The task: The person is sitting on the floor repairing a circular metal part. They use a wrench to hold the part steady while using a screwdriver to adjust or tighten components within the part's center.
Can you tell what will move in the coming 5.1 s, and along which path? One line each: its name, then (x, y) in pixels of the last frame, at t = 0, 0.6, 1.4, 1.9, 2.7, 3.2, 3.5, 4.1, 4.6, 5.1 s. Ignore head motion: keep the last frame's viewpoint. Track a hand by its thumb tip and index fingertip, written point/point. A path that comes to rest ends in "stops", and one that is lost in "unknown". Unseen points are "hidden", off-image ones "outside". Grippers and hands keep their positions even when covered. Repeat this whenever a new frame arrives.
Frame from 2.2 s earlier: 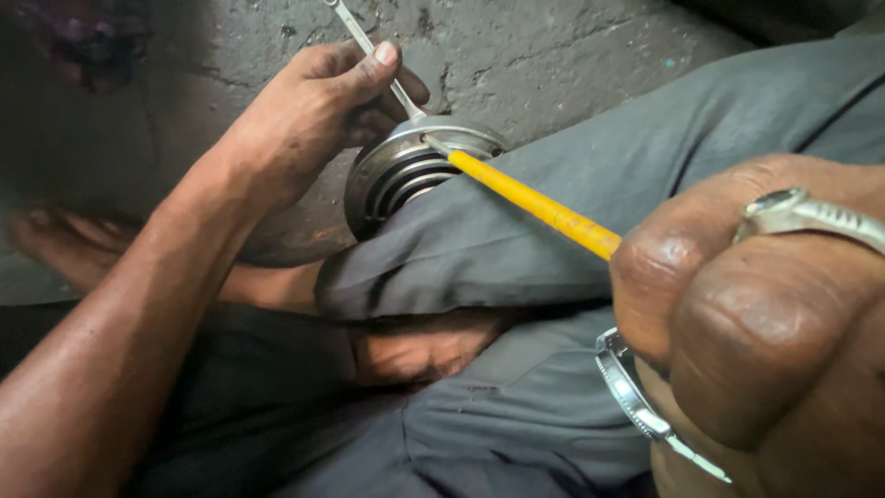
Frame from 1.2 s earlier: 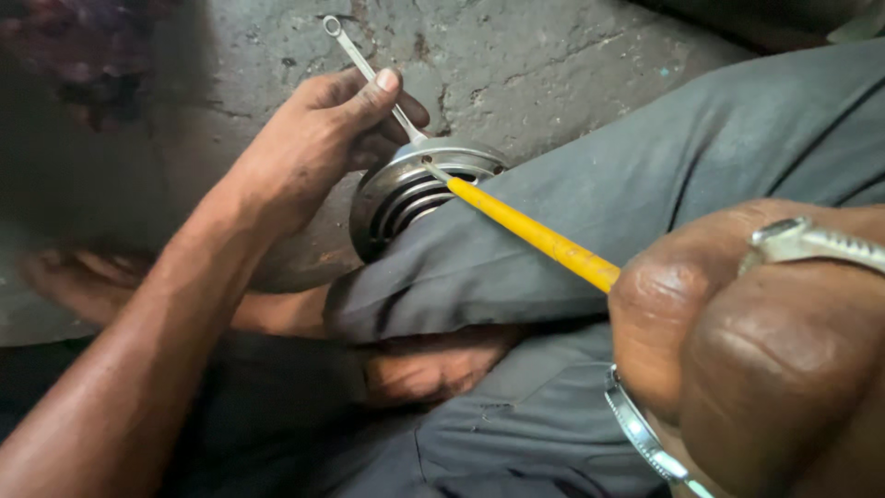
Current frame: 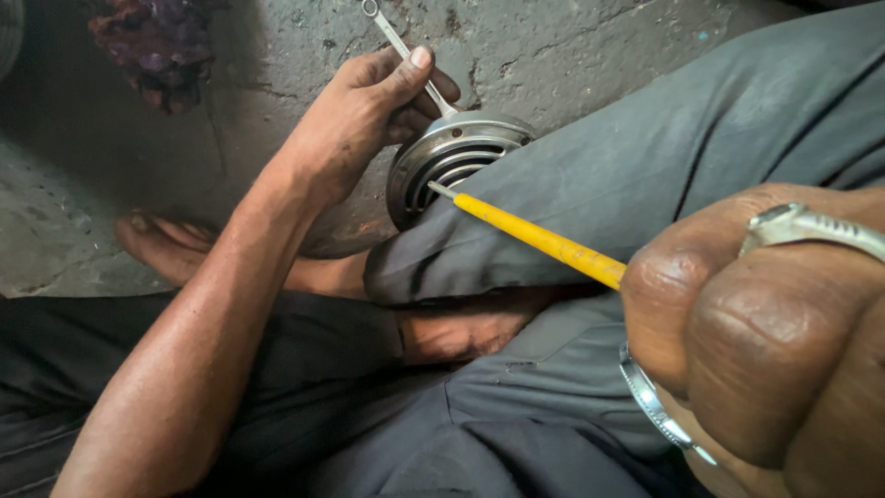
small silver wrench: (409, 58) (409, 59) (420, 73) (429, 70) (441, 66) (446, 62) (446, 58) (455, 45) (461, 44) (465, 32)
long yellow-shaft screwdriver with green handle: (581, 259) (584, 255) (578, 288) (565, 335) (527, 288) (522, 283) (498, 290) (507, 284) (558, 253) (521, 254)
left hand: (428, 54)/(447, 100) (428, 58)/(447, 100) (426, 56)/(446, 97) (413, 119)/(403, 134) (457, 62)/(476, 101) (465, 57)/(484, 97) (465, 55)/(481, 95) (475, 45)/(486, 83) (479, 42)/(490, 79) (479, 30)/(489, 61)
right hand: (683, 324)/(741, 328) (668, 318)/(715, 315) (658, 338)/(695, 331) (690, 380)/(725, 350) outside outside outside outside/(515, 463) (588, 387)/(609, 310) (560, 375)/(534, 333)

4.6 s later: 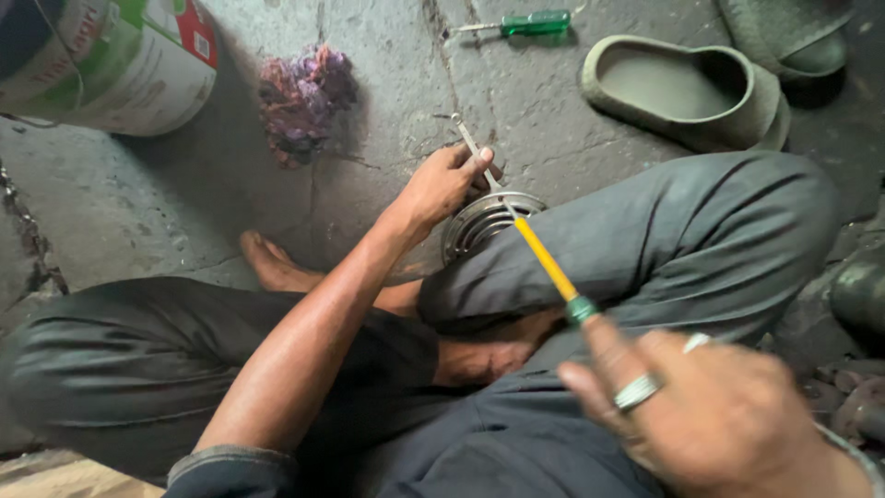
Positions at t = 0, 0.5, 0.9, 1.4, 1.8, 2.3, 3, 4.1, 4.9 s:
small silver wrench: (476, 152) (477, 145) (474, 143) (468, 132) (469, 134) (470, 136) (477, 136) (477, 145) (439, 139)
long yellow-shaft screwdriver with green handle: (561, 282) (532, 287) (520, 289) (536, 258) (541, 254) (548, 238) (552, 240) (572, 237) (572, 256)
left hand: (490, 152)/(493, 178) (488, 145)/(491, 167) (485, 140)/(490, 163) (481, 135)/(486, 159) (480, 135)/(485, 159) (483, 136)/(488, 157) (488, 135)/(496, 159) (486, 141)/(498, 163) (452, 135)/(452, 129)
right hand: (585, 381)/(597, 323) (559, 385)/(541, 348) (537, 381)/(530, 347) (564, 338)/(538, 301) (570, 334)/(542, 279) (575, 319)/(571, 251) (603, 309)/(559, 261) (641, 316)/(594, 262) (645, 336)/(597, 294)

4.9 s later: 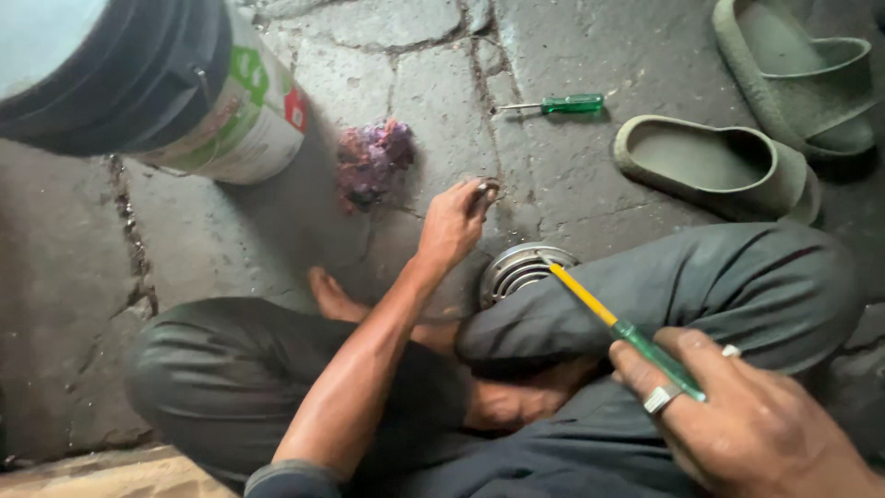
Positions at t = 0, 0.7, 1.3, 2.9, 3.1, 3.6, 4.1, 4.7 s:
small silver wrench: (480, 196) (451, 218) (489, 275) (448, 282) (450, 268) (536, 261) (471, 278) (495, 255)
long yellow-shaft screwdriver with green handle: (602, 311) (610, 382) (647, 411) (646, 437) (645, 426) (650, 342) (635, 333) (630, 338)
left hand: (493, 193)/(492, 188) (472, 214)/(475, 203) (475, 266)/(513, 248) (426, 280)/(472, 227) (436, 276)/(472, 223) (538, 275)/(524, 256) (493, 284)/(487, 289) (486, 260)/(492, 232)
right hand: (677, 398)/(626, 350) (648, 434)/(667, 420) (652, 447)/(673, 439) (654, 458)/(659, 435) (653, 448)/(658, 423) (698, 402)/(681, 369) (683, 389)/(672, 360) (676, 399)/(673, 372)

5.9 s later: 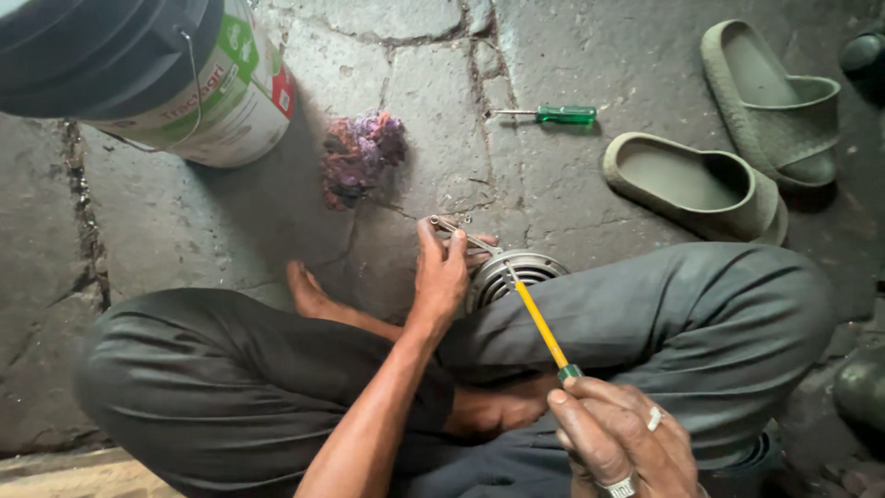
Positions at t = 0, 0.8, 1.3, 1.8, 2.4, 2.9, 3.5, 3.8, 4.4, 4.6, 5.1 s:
small silver wrench: (465, 235) (481, 224) (542, 208) (496, 221) (484, 225) (490, 225) stops
long yellow-shaft screwdriver with green handle: (555, 347) (546, 328) (528, 326) (529, 323) (541, 323) (541, 325) (555, 321) (558, 316) (560, 306) (544, 316) (558, 308)
left hand: (460, 230)/(453, 227) (478, 212)/(489, 230) (537, 214)/(529, 222) (510, 211)/(506, 227) (485, 219)/(496, 232) (488, 215)/(501, 231) stops
right hand: (557, 412)/(557, 398) (553, 448)/(542, 396) (541, 481)/(552, 445) (558, 453)/(570, 418) (557, 476)/(569, 424) (601, 434)/(556, 390) (614, 426)/(567, 380) (619, 419)/(571, 372) (614, 388)/(557, 326) (602, 416)/(549, 366) (609, 415)/(571, 366)

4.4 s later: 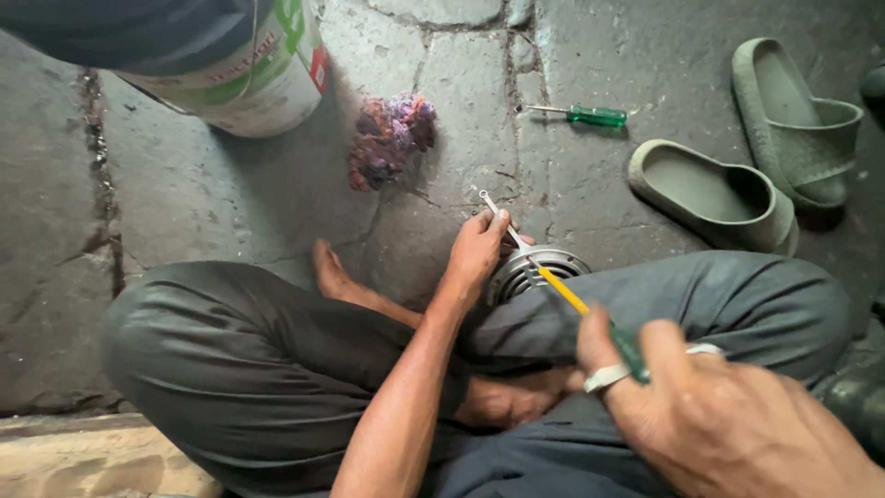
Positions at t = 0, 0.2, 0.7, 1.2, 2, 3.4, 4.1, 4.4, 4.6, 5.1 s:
small silver wrench: (503, 221) (503, 221) (504, 223) (503, 223) (502, 219) (499, 222) (446, 201) (459, 203) (464, 203) (501, 229)
long yellow-shaft screwdriver with green handle: (578, 304) (563, 313) (576, 307) (572, 309) (584, 309) (588, 305) (597, 305) stops
left hand: (505, 212)/(514, 228) (504, 213)/(512, 228) (505, 212)/(513, 229) (504, 214)/(514, 228) (503, 212)/(513, 228) (498, 213)/(509, 227) (459, 192)/(465, 196) (469, 194)/(469, 190) (479, 207)/(485, 204) (519, 242)/(523, 243)
right hand: (626, 387)/(574, 324) (615, 413)/(567, 362) (619, 413)/(586, 363) (633, 404)/(586, 343) (642, 407)/(605, 358) (665, 398)/(613, 345) (673, 393)/(627, 338) (673, 392)/(628, 340) (672, 393)/(627, 338) (680, 401)/(628, 340)

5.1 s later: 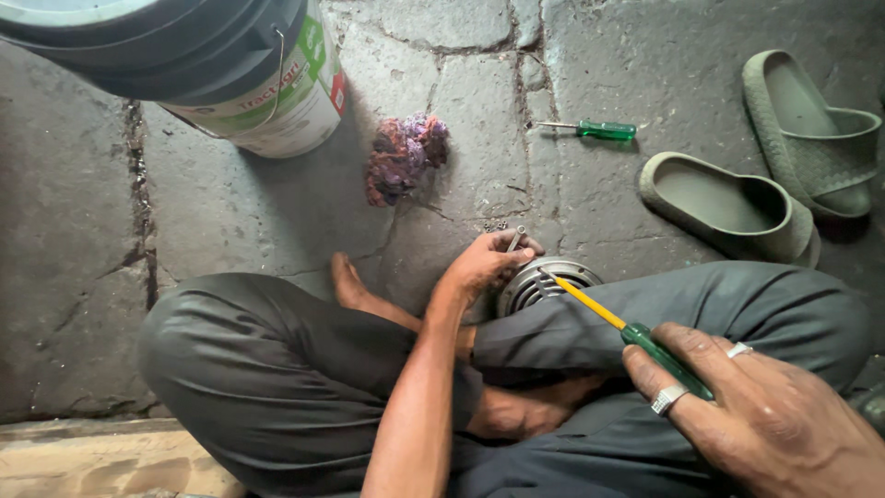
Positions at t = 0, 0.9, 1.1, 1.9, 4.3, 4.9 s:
small silver wrench: (514, 242) (514, 244) (514, 244) (519, 245) (500, 233) (553, 271)
long yellow-shaft screwdriver with green handle: (611, 318) (613, 320) (615, 321) (624, 320) (608, 403) (698, 417)
round metal part with concentric grille: (546, 284) (546, 284) (546, 284) (546, 284) (546, 284) (566, 295)
left hand: (533, 254)/(536, 256) (528, 256)/(532, 262) (527, 257)/(531, 262) (531, 254)/(537, 260) (529, 230)/(544, 228) (563, 281)/(570, 266)
right hand: (696, 415)/(641, 351) (696, 407)/(641, 347) (698, 406)/(644, 347) (700, 397)/(654, 348) (670, 425)/(667, 381) (751, 447)/(770, 398)

